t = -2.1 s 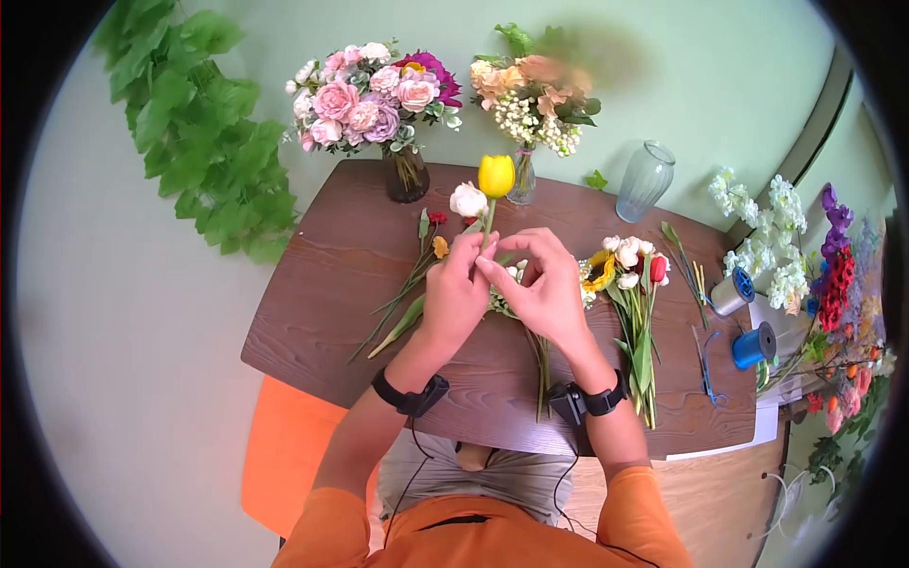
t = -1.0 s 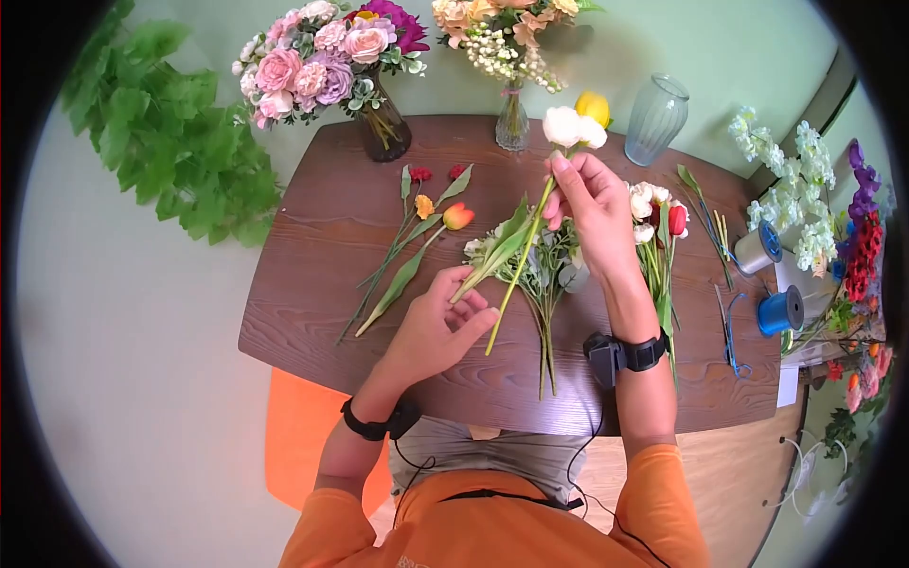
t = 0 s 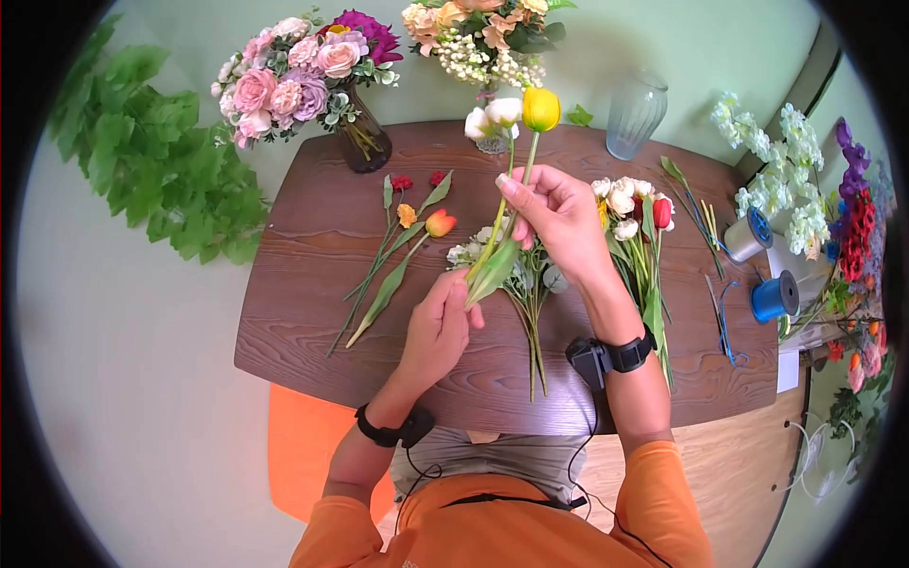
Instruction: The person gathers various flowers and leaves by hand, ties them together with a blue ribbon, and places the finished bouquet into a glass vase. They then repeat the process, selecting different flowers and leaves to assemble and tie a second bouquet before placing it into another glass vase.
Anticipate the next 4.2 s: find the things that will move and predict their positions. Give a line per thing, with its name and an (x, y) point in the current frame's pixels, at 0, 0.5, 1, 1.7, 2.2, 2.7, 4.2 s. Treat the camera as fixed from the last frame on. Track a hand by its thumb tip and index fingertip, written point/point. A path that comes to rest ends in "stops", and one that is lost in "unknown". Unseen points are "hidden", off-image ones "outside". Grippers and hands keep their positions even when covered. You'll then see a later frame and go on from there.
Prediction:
yellow tulip and white flower bouquet: (514, 202) (492, 196) (497, 196) (495, 198) (514, 209) (516, 196) (519, 171)
orange tulip: (396, 273) (396, 273) (396, 273) (396, 273) (396, 273) (395, 274) (517, 156)
left hand: (459, 285)/(477, 270) (460, 276)/(462, 254) (472, 266)/(496, 257) (472, 266)/(503, 273) (450, 278)/(461, 278) (377, 309)/(367, 305) (400, 263)/(395, 252)
right hand: (505, 185)/(503, 188) (515, 166)/(517, 161) (516, 185)/(460, 199) (495, 195)/(465, 206) (518, 183)/(493, 193) (525, 177)/(490, 200) (528, 175)/(490, 184)

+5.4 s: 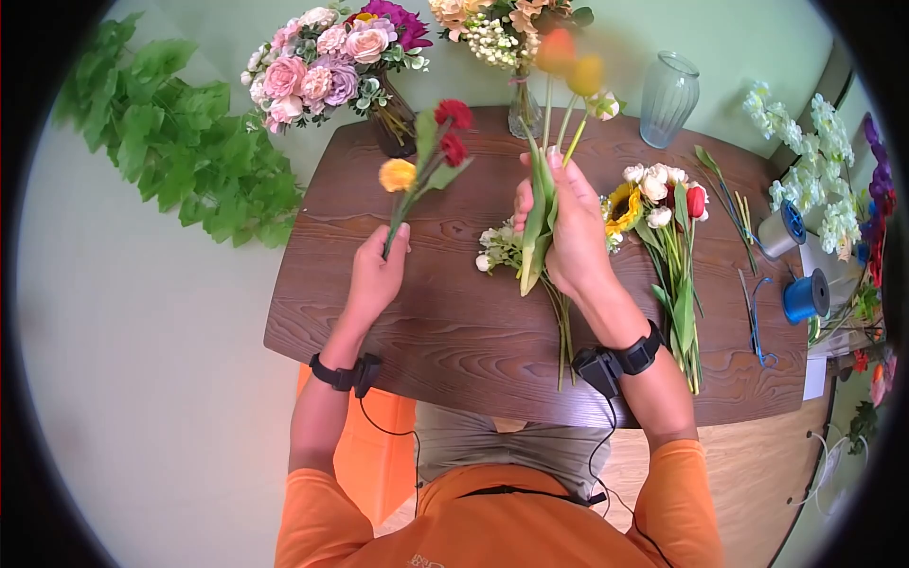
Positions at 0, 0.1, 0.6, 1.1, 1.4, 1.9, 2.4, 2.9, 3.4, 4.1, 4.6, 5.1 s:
yellow tulip and white flower bouquet: (554, 156) (553, 156) (545, 156) (538, 155) (539, 160) (560, 144) (565, 148) (542, 151) (508, 148) (413, 166) (413, 164) (421, 162)
orange tulip: (545, 142) (544, 143) (536, 145) (529, 148) (527, 151) (540, 141) (554, 130) (535, 141) (498, 137) (395, 167) (394, 166) (402, 163)
red and yellow carnation sprig: (415, 185) (374, 179) (335, 219) (371, 190) (467, 129) (547, 109) (609, 122) (582, 123) (551, 109) (397, 128) (395, 126) (406, 122)
white rosebud spray with greenery: (554, 284) (554, 284) (554, 284) (554, 284) (554, 284) (554, 284) (554, 284) (554, 284) (554, 284) (554, 284) (595, 207) (670, 197)
left hand: (411, 234)/(401, 254) (397, 222)/(396, 254) (403, 225)/(408, 270) (429, 232)/(438, 265) (482, 208)/(499, 224) (522, 208)/(516, 209) (518, 231)/(485, 175) (532, 268)/(527, 229) (506, 205)/(523, 213) (434, 192)/(459, 196) (439, 194)/(464, 199) (446, 196)/(471, 201)

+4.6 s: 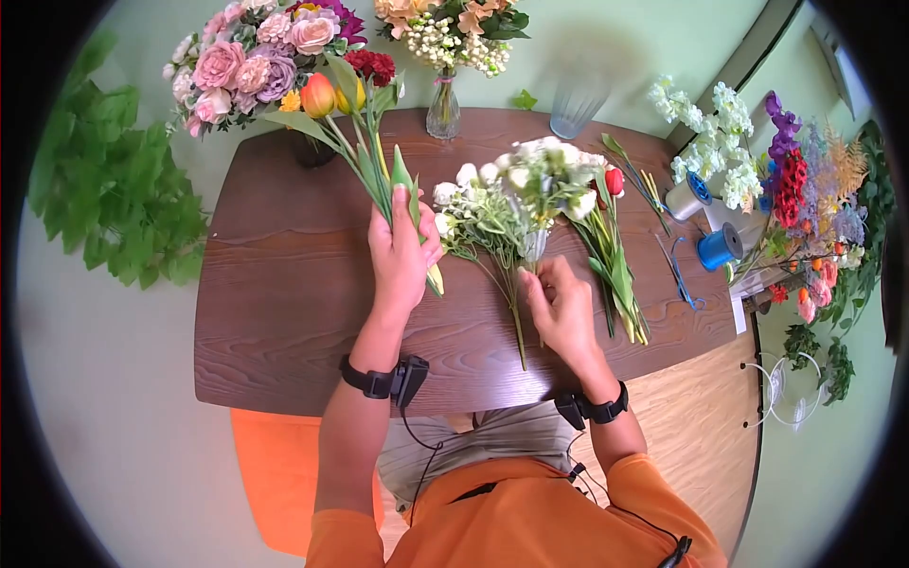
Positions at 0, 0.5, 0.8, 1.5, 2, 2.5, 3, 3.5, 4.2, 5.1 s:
yellow tulip and white flower bouquet: (366, 160) (376, 158) (393, 165) (456, 174) (469, 208) (474, 186) (472, 173) (492, 180) (443, 164) (430, 162)
orange tulip: (354, 160) (363, 158) (380, 164) (444, 166) (448, 168) (452, 170) (456, 172) hidden hidden hidden
red and yellow carnation sprig: (366, 114) (377, 111) (395, 120) hidden hidden hidden (500, 133) hidden hidden hidden
white rosebud spray with greenery: (547, 192) (616, 176) (670, 174) (529, 152) (491, 146) (512, 152) (584, 174) (492, 146) (439, 125) (411, 117)
left hand: (398, 189)/(421, 194) (406, 191)/(427, 195) (417, 194)/(438, 202) (471, 223)/(482, 221) (482, 227)/(491, 223) (499, 240)/(498, 249) (491, 239)/(500, 228) (491, 230)/(509, 252) (486, 233)/(493, 234) (471, 222)/(479, 239)
right hand: (529, 276)/(541, 277) (591, 245)/(594, 237) (646, 252)/(642, 243) (486, 234)/(491, 215) (501, 217)/(507, 169) (529, 243)/(534, 222) (532, 219)/(511, 228) (521, 221)/(507, 226) (634, 239)/(649, 226) (593, 255)/(612, 250)

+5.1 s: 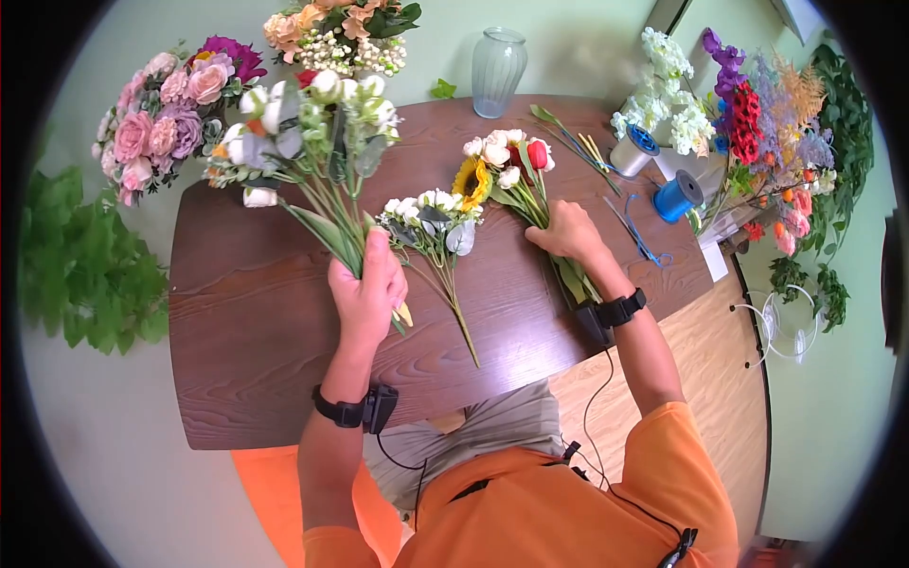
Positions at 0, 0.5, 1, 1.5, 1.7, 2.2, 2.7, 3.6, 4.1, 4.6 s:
yellow tulip and white flower bouquet: (324, 182) (305, 181) (334, 179) (614, 179) (630, 183) (656, 209) (649, 232) (639, 226) (640, 230) (644, 234)
white rosebud spray with greenery: (315, 136) (296, 139) (320, 132) (625, 160) (639, 167) (662, 183) (657, 208) (648, 208) (651, 210) (654, 214)
sunflower, red tulip and white flower bunch: (523, 196) (506, 200) (497, 200) (497, 200) (497, 200) (497, 200) (506, 198) (521, 182) stops
left hand: (376, 231)/(389, 246) (349, 225)/(366, 234) (402, 226)/(408, 253) (565, 247)/(555, 216) (584, 259)/(574, 224) (562, 235)/(504, 257) (535, 248)/(499, 235) (542, 228)/(515, 218) (529, 224)/(510, 220) (527, 226)/(505, 225)
right hand: (533, 232)/(555, 223) (520, 240)/(541, 233) (516, 220)/(529, 201) (574, 203)/(557, 207) (609, 193)/(577, 220) (654, 203)/(642, 232) (638, 230)/(619, 259) (626, 229)/(601, 243) (627, 232)/(600, 249) (630, 237)/(604, 254)

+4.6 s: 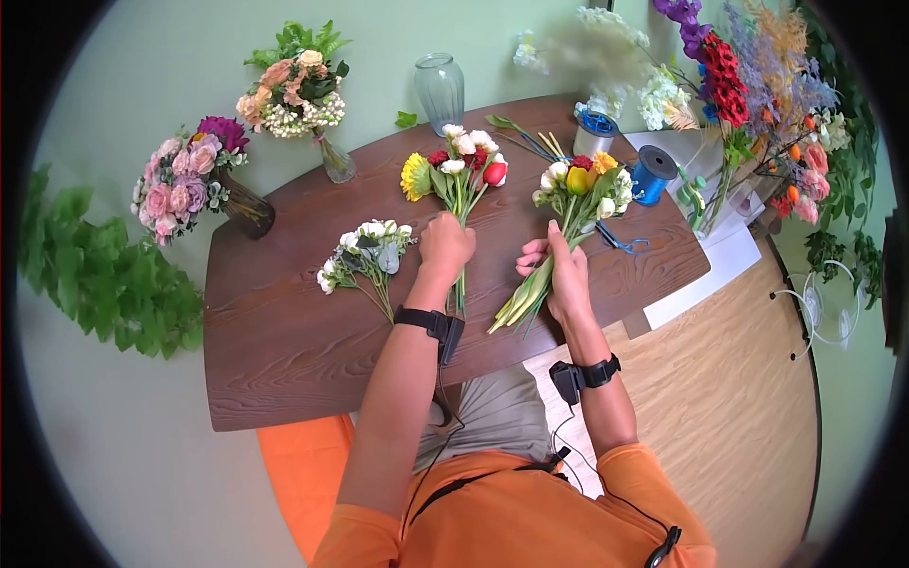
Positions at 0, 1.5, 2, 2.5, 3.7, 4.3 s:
yellow tulip and white flower bouquet: (574, 219) (436, 183) (493, 194) (477, 175) (416, 200) (373, 218)
white rosebud spray with greenery: (582, 196) (468, 164) (525, 181) (504, 175) hidden hidden
sunflower, red tulip and white flower bunch: (457, 192) (348, 229) (334, 192) (395, 178) (412, 184) (371, 209)
left hand: (469, 230)/(451, 233) (390, 268)/(393, 263) (362, 225)/(352, 228) (404, 227)/(382, 234) (387, 274)/(350, 238) (353, 243)/(364, 242)
right hand: (556, 224)/(533, 246) (392, 232)/(395, 238) (453, 201)/(451, 235) (430, 200)/(412, 213) (399, 206)/(406, 205) (362, 256)/(367, 239)

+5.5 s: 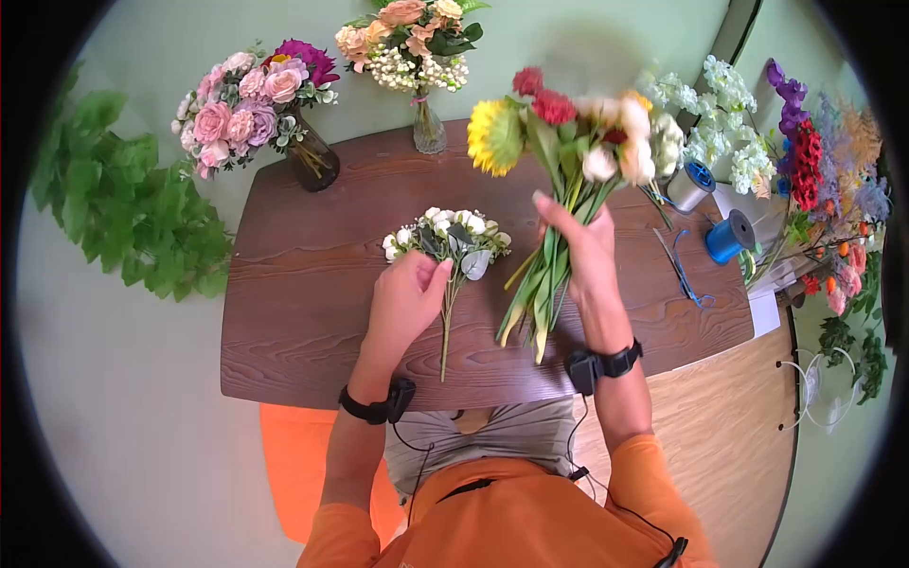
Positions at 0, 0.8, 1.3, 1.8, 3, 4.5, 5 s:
yellow tulip and white flower bouquet: (568, 192) (531, 130) (511, 149) (492, 138) (463, 219) (464, 165) (462, 171)
white rosebud spray with gray leaves: (449, 248) (349, 193) (440, 98) (468, 93) (475, 325) (508, 136) (494, 137)
sunflower, red tulip and white flower bunch: (557, 163) (517, 106) (506, 107) (499, 102) (407, 225) (434, 144) (424, 155)
left hand: (453, 268)/(437, 274) (368, 271)/(374, 264) (424, 207)/(404, 172) (465, 189)/(454, 157) (458, 272)/(452, 266) (477, 257)/(477, 251) (477, 263)/(478, 255)
right hand: (541, 202)/(559, 195) (491, 138)/(524, 129) (477, 155)/(501, 140) (471, 165)/(488, 146) (452, 241)/(448, 210) (433, 214)/(428, 199) (434, 206)/(429, 202)

